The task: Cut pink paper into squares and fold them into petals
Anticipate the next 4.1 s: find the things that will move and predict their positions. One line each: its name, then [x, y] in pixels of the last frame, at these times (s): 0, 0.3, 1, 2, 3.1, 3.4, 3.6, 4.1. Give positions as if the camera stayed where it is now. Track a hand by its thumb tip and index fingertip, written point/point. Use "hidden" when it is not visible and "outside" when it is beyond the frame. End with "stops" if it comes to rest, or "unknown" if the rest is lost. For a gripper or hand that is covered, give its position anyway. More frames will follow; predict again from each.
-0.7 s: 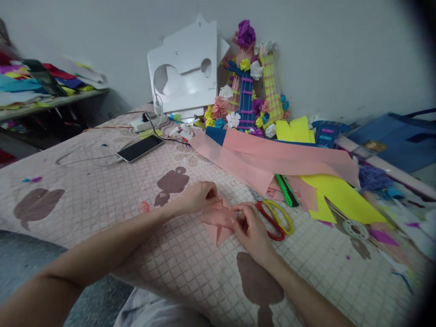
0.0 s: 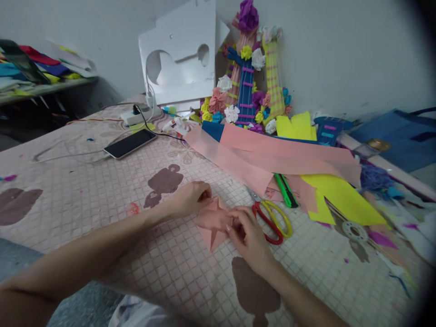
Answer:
pink folded paper petal: [215, 222] [215, 221] [216, 222] [214, 212] [215, 209] stops
left hand: [207, 199]/[208, 200] [210, 198]/[206, 201] [214, 205]/[213, 205] [202, 199]/[204, 192] [203, 215]/[202, 216] stops
right hand: [233, 227]/[227, 218] [235, 224]/[229, 205] [232, 217]/[226, 218] [233, 229]/[229, 219] [228, 223]/[228, 225] [227, 223]/[227, 225] [227, 222]/[227, 224] [226, 219]/[227, 223]

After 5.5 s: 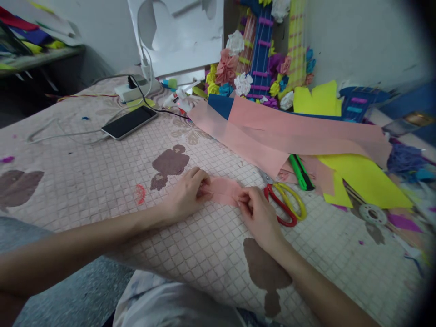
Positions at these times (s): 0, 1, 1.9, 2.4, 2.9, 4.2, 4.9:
pink folded paper petal: [223, 192] [222, 191] [217, 181] [218, 184] [217, 195] stops
left hand: [205, 193]/[207, 187] [227, 179]/[234, 179] [211, 174]/[215, 177] [195, 198]/[191, 193] [200, 191]/[205, 195] [198, 202]/[200, 203] [200, 198]/[199, 200]
right hand: [241, 202]/[239, 199] [245, 199]/[241, 200] [232, 210]/[231, 206] [233, 204]/[232, 199] [235, 205]/[234, 201] [230, 215]/[224, 210] [227, 212]/[227, 215]

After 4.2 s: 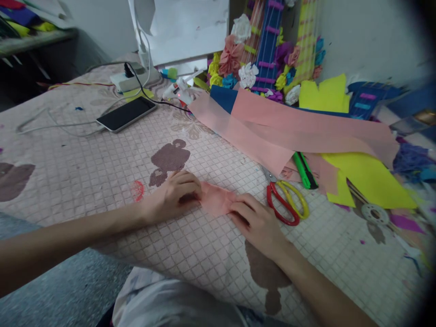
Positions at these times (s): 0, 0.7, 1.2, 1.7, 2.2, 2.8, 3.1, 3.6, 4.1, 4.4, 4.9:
left hand: [199, 200]/[201, 200] [201, 195]/[201, 197] [201, 196]/[200, 197] [203, 194]/[201, 197] [203, 197]/[201, 198] [203, 194]/[200, 196] [203, 194]/[199, 196] [203, 194]/[206, 196] [202, 196]/[203, 197] [202, 193]/[212, 188] [203, 207]/[211, 200]

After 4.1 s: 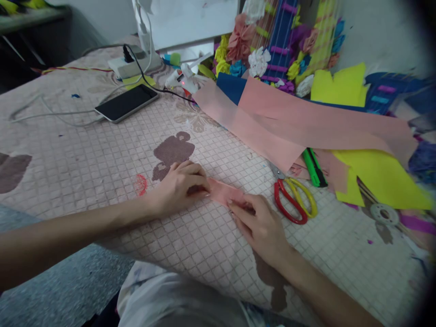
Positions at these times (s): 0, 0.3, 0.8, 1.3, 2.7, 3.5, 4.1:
pink folded paper petal: [222, 193] [221, 192] [223, 193] [225, 192] [231, 186] [247, 185] [244, 186]
left hand: [208, 192]/[208, 193] [207, 189]/[218, 184] [209, 204]/[216, 196] [212, 185]/[215, 187] [236, 188]/[233, 177] [243, 183]/[240, 186] [241, 185]/[239, 189]
right hand: [239, 215]/[228, 204] [237, 214]/[228, 205] [236, 211]/[228, 206] [241, 200]/[236, 200] [246, 190]/[245, 193] [247, 186]/[247, 191] [248, 187]/[248, 189]

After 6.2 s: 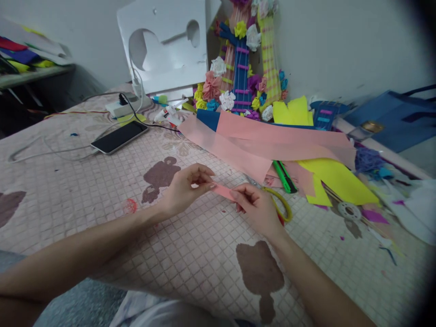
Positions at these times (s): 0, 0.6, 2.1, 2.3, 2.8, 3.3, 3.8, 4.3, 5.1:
pink folded paper petal: [224, 192] [225, 185] [253, 200] [265, 196] [273, 189] [272, 190] [272, 190] [271, 186] [271, 185]
green utility knife: [284, 177] [284, 177] [284, 177] [286, 174] [297, 172] hidden hidden hidden [315, 178]
bunch of pink paper petals: [273, 178] [273, 178] [273, 178] [273, 178] [273, 178] [281, 173] [283, 171] [293, 169] [284, 178]
left hand: [216, 185]/[212, 175] [215, 176]/[217, 180] [262, 196]/[266, 201] [273, 194]/[281, 199] [275, 181]/[282, 179] stops
right hand: [233, 193]/[232, 198] [237, 190]/[234, 195] [292, 178]/[299, 178] [283, 179]/[291, 177] [303, 180]/[307, 173] [283, 172]/[279, 171] [287, 172]/[289, 173] [297, 169]/[298, 173] [286, 181]/[287, 184]

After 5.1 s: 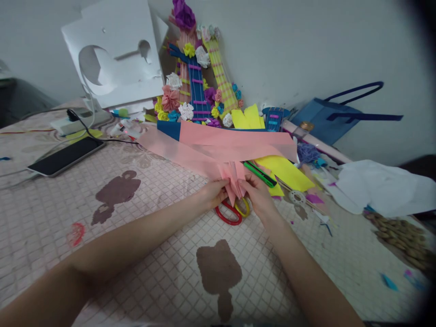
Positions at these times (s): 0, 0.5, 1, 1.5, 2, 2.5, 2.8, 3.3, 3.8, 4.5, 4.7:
bunch of pink paper petals: [237, 178] [232, 180] [238, 181] [234, 181] [247, 178] [253, 178] [256, 178] [250, 183] [244, 181] [250, 182] [250, 182]
right hand: [239, 180]/[241, 183] [232, 183]/[235, 186] [239, 182]/[241, 179] [236, 183]/[233, 183] [254, 177]/[252, 181] [258, 178]/[255, 180] [261, 177]/[259, 180] [252, 182]/[249, 182] [248, 186]/[248, 185] [261, 178]/[259, 177] [265, 178]/[266, 175]

